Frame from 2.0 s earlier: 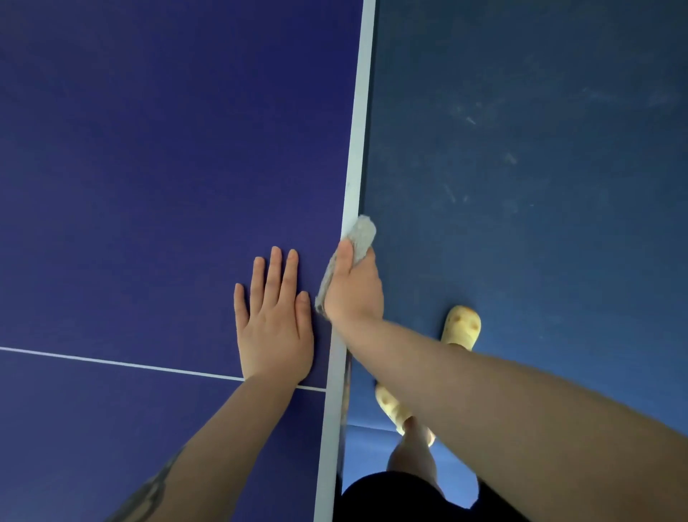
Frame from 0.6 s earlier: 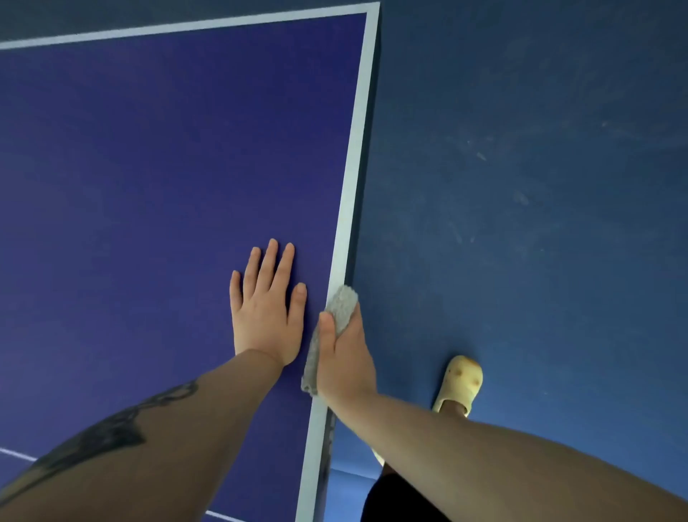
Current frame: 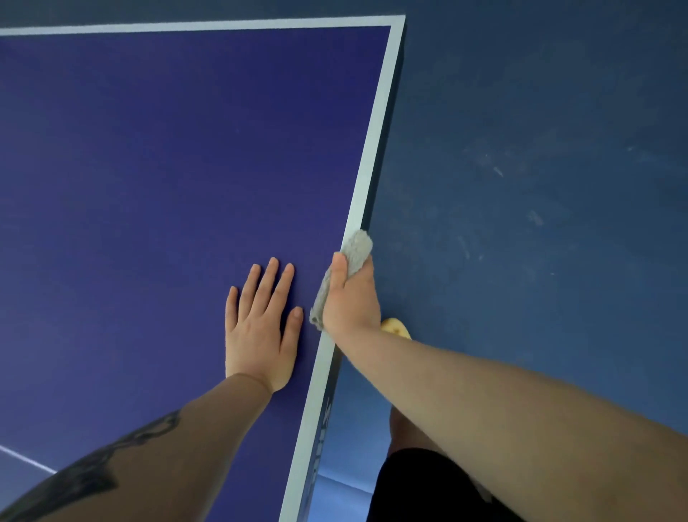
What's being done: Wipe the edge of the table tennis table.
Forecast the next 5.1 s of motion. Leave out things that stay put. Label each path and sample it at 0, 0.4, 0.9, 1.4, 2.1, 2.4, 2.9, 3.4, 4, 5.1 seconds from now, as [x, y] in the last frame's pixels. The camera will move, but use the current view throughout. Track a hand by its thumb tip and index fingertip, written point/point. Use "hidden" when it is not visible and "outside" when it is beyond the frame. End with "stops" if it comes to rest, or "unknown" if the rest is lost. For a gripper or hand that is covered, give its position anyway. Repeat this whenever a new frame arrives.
folded gray cleaning cloth: [340, 277] [337, 291] [349, 242] [365, 178] [354, 211] [373, 134] [376, 121] [382, 86] [387, 73] outside
left hand: [293, 305]/[287, 265] [292, 305]/[287, 265] [324, 181]/[318, 147] [325, 180]/[318, 150] [328, 167]/[325, 142] [349, 103]/[344, 70] [349, 101]/[344, 75] [352, 54]/[337, 25] [351, 51]/[336, 26] [343, 22]/[314, 9]
right hand: [340, 251]/[361, 246] [333, 261]/[361, 255] [347, 211]/[368, 210] [365, 149]/[377, 161] [353, 181]/[369, 181] [375, 105]/[384, 119] [379, 93]/[390, 104] [386, 53]/[401, 68] [385, 40]/[408, 57] outside

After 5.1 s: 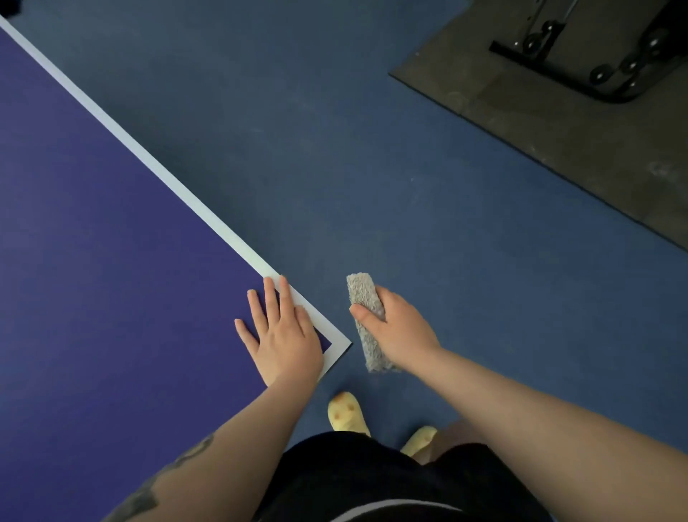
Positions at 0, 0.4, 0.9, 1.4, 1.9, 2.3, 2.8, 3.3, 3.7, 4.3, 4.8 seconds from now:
folded gray cleaning cloth: [370, 322] [340, 340] [322, 336] [323, 332] [316, 325] [306, 317] [282, 295] [262, 277] [264, 279] [209, 235] [198, 221]
left hand: [291, 309]/[275, 276] [280, 311]/[253, 287] [281, 310]/[255, 289] [281, 312]/[246, 295] [267, 315]/[226, 306] [236, 288]/[203, 272] [208, 257]/[178, 242] [209, 257]/[179, 242] [177, 233]/[151, 220] [177, 229]/[151, 223] [178, 234]/[154, 227]
right hand: [352, 302]/[357, 298] [318, 322]/[318, 316] [304, 313]/[299, 305] [302, 312]/[294, 305] [296, 306]/[291, 298] [284, 297]/[281, 290] [261, 273]/[260, 270] [244, 256]/[244, 256] [244, 258]/[246, 256] [190, 214]/[204, 217] [178, 200]/[194, 202]

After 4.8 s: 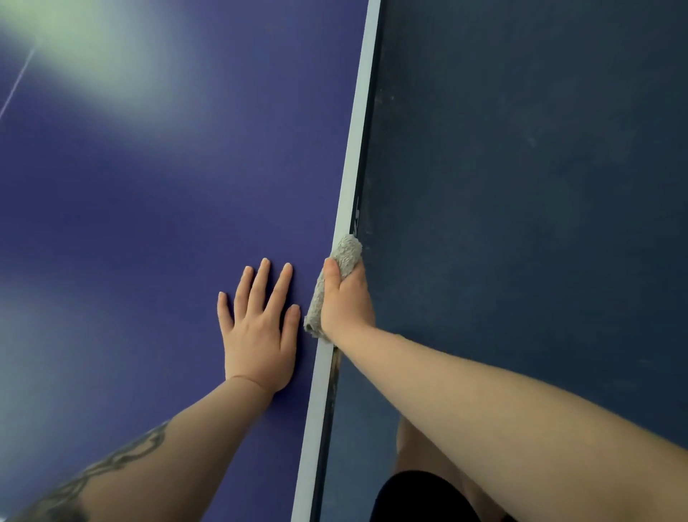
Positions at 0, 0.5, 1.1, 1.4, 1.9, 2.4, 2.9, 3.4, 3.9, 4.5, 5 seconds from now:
folded gray cleaning cloth: [332, 284] [337, 246] [339, 242] [348, 187] [349, 170] [353, 146] [354, 134] [357, 103] [361, 74] [360, 87] [363, 68]
left hand: [290, 305]/[284, 268] [287, 280]/[277, 243] [295, 210]/[285, 179] [295, 209]/[285, 180] [326, 122]/[321, 93] [328, 110]/[320, 80] [328, 109]/[319, 79] [329, 53]/[314, 29] [328, 55]/[313, 30] [330, 51]/[314, 34] [332, 12]/outside
right hand: [331, 255]/[354, 250] [337, 216]/[356, 222] [337, 209]/[354, 214] [347, 156]/[360, 166] [349, 138]/[361, 146] [354, 115]/[367, 126] [354, 104]/[368, 113] [358, 73]/[373, 84] [360, 44]/[378, 59] [357, 54]/[376, 70] [358, 34]/[377, 54]

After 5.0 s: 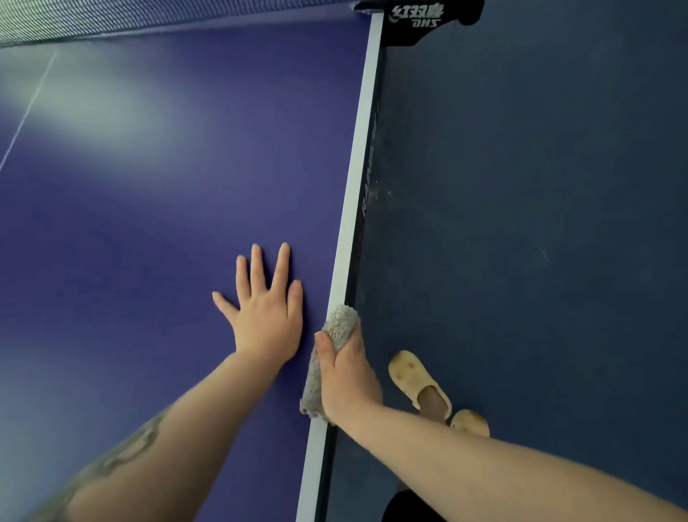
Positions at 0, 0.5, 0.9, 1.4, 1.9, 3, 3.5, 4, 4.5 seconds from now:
folded gray cleaning cloth: [328, 361] [339, 287] [340, 271] [345, 248] [350, 219] [365, 98] [370, 64] [371, 60] [395, 51]
left hand: [290, 281]/[279, 245] [303, 230]/[291, 198] [304, 233]/[292, 198] [306, 232]/[293, 199] [333, 112]/[325, 84] [331, 93]/[319, 76] [340, 42]/[331, 21] [343, 33]/[332, 16] [342, 27]/[330, 17]
right hand: [319, 328]/[349, 312] [332, 256]/[357, 244] [334, 240]/[361, 235] [332, 214]/[360, 212] [340, 184]/[363, 185] [360, 65]/[380, 77] [363, 33]/[379, 58] [370, 22]/[382, 49] [376, 37]/[390, 36]

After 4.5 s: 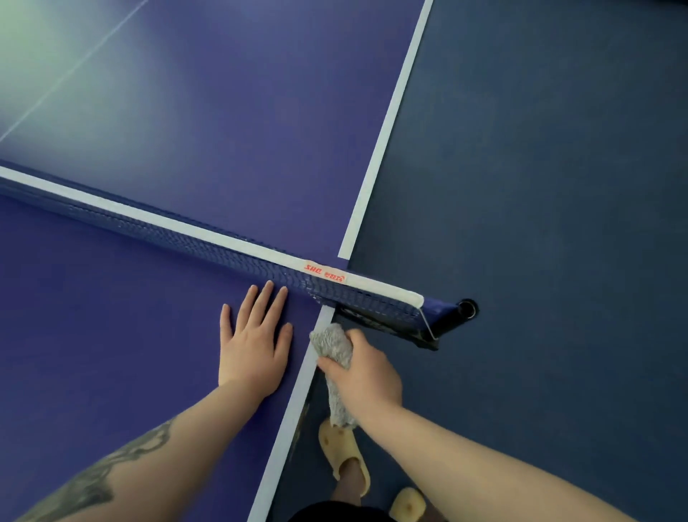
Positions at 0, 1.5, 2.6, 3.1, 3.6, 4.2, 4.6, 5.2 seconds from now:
folded gray cleaning cloth: [338, 372] [501, 240] [346, 229] [359, 207] [358, 207] [376, 143] [385, 121] [390, 108]
left hand: [285, 322]/[279, 286] [392, 174]/[387, 165] [319, 193]/[309, 181] [323, 172]/[307, 154] [321, 172]/[305, 154] [334, 157]/[315, 148] [352, 97]/[340, 83] [374, 76]/[360, 62]
right hand: [318, 353]/[338, 341] [479, 207]/[488, 215] [349, 203]/[364, 208] [356, 183]/[372, 190] [358, 176]/[373, 187] [382, 120]/[389, 134] [392, 99]/[394, 115] [397, 87]/[399, 102]

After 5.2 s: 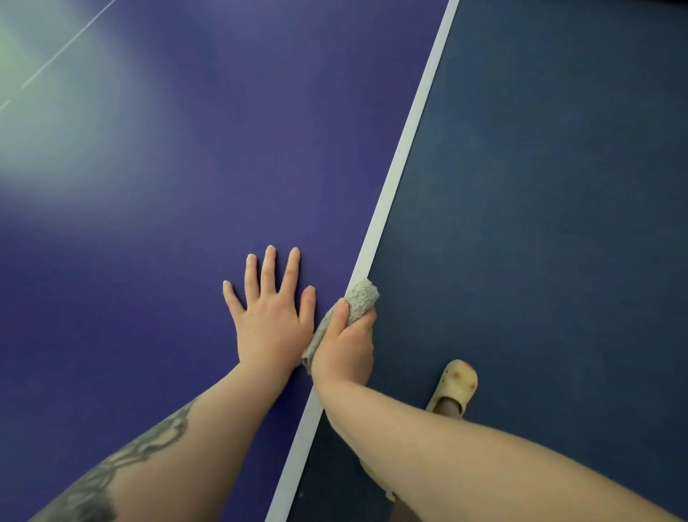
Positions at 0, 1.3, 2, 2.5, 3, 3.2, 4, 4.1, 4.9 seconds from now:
folded gray cleaning cloth: [339, 323] [356, 269] [359, 259] [373, 219] [386, 178] [376, 209] [390, 163] [383, 191] [404, 130]
left hand: [307, 286]/[291, 249] [330, 227]/[318, 194] [336, 215]/[329, 180] [353, 157]/[343, 131] [355, 154]/[341, 130] [355, 154]/[341, 132] [355, 154]/[340, 133] [355, 154]/[340, 133] [370, 117]/[357, 96]
right hand: [347, 298]/[359, 297] [364, 243]/[377, 243] [367, 230]/[378, 236] [378, 189]/[390, 195] [391, 152]/[405, 159] [378, 182]/[397, 185] [397, 137]/[408, 152] [384, 162]/[400, 173] [411, 104]/[416, 125]

